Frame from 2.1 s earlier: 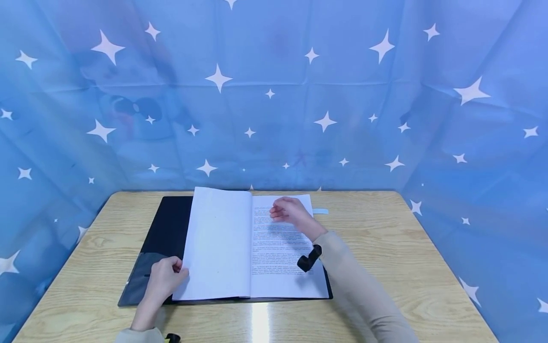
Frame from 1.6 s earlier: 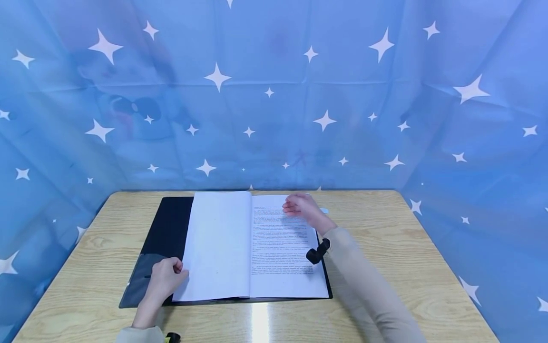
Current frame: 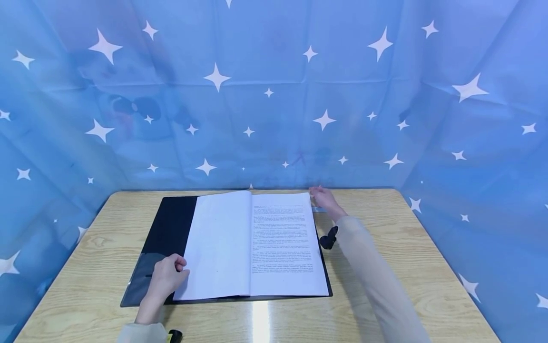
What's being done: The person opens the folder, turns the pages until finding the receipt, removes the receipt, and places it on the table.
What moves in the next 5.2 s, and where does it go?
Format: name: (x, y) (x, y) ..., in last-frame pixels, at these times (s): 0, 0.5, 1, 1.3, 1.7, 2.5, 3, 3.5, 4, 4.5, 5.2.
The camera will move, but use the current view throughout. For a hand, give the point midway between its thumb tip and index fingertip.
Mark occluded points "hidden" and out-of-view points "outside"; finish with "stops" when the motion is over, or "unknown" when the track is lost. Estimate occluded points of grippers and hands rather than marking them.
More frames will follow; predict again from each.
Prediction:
white printed page: (285, 244) (285, 244) (285, 243) (285, 243) (286, 242) (286, 240) (285, 239) (284, 237) (282, 236) (279, 234) (268, 232)
right hand: (319, 188) (319, 194) (316, 194) (314, 195) (312, 196) (312, 199) (310, 206) (306, 209) (302, 211) (295, 211) (276, 208)

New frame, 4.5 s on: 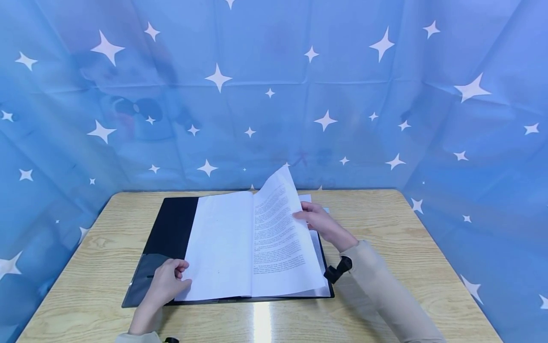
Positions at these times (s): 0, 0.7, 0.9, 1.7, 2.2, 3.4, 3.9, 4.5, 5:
white printed page: (280, 234) (270, 233) (266, 232) (247, 233) (236, 238) (224, 246) (220, 243) stops
left hand: (193, 276) (194, 276) (193, 275) (194, 275) (197, 266) (201, 267) (196, 269) (190, 271) (189, 272)
right hand: (297, 211) (278, 209) (273, 207) (253, 208) (242, 213) (222, 224) (223, 223) (239, 220) (253, 219)

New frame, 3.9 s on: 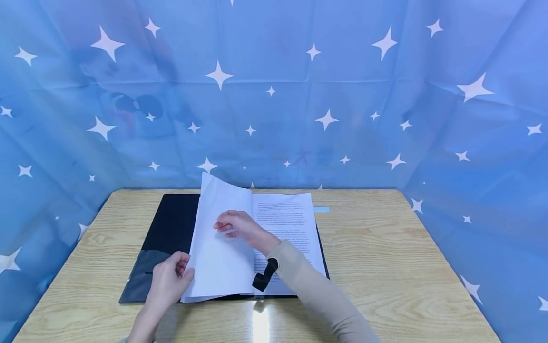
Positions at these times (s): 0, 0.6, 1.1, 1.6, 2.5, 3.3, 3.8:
right hand: (223, 221) (239, 218) (253, 218) (272, 209) (308, 194) (318, 188) (317, 189)

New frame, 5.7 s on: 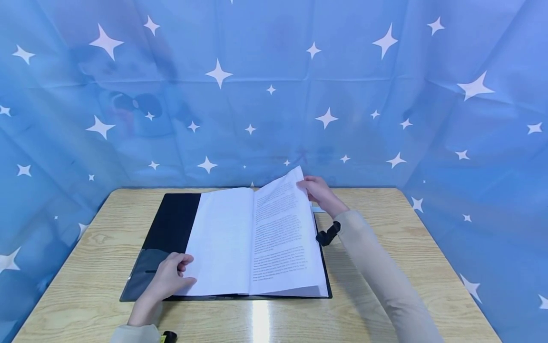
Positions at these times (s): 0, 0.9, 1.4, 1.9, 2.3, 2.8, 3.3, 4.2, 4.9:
white printed page: (283, 235) (276, 230) (269, 229) (262, 227) (246, 228) (237, 230) (231, 233) (227, 239) (226, 240)
right hand: (303, 183) (284, 182) (276, 187) (264, 191) (254, 192) (244, 194) (234, 201) (224, 207) (222, 210)

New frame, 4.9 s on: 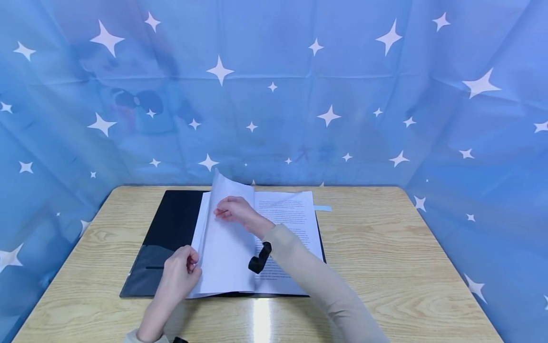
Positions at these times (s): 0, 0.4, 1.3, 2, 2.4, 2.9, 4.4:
right hand: (223, 208) (231, 205) (265, 197) (296, 192) (312, 187) (318, 185) (318, 193)

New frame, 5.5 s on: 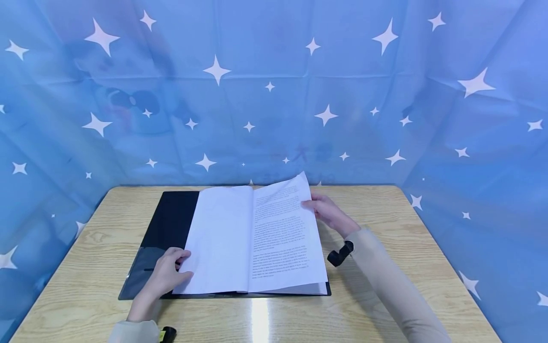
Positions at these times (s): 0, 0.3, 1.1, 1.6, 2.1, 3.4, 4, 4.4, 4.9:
white printed page: (284, 235) (283, 233) (276, 230) (264, 228) (251, 227) (222, 241) (221, 242) (220, 242) (219, 237)
right hand: (307, 202) (304, 200) (291, 201) (273, 199) (257, 197) (218, 212) (211, 219) (210, 218) (214, 215)

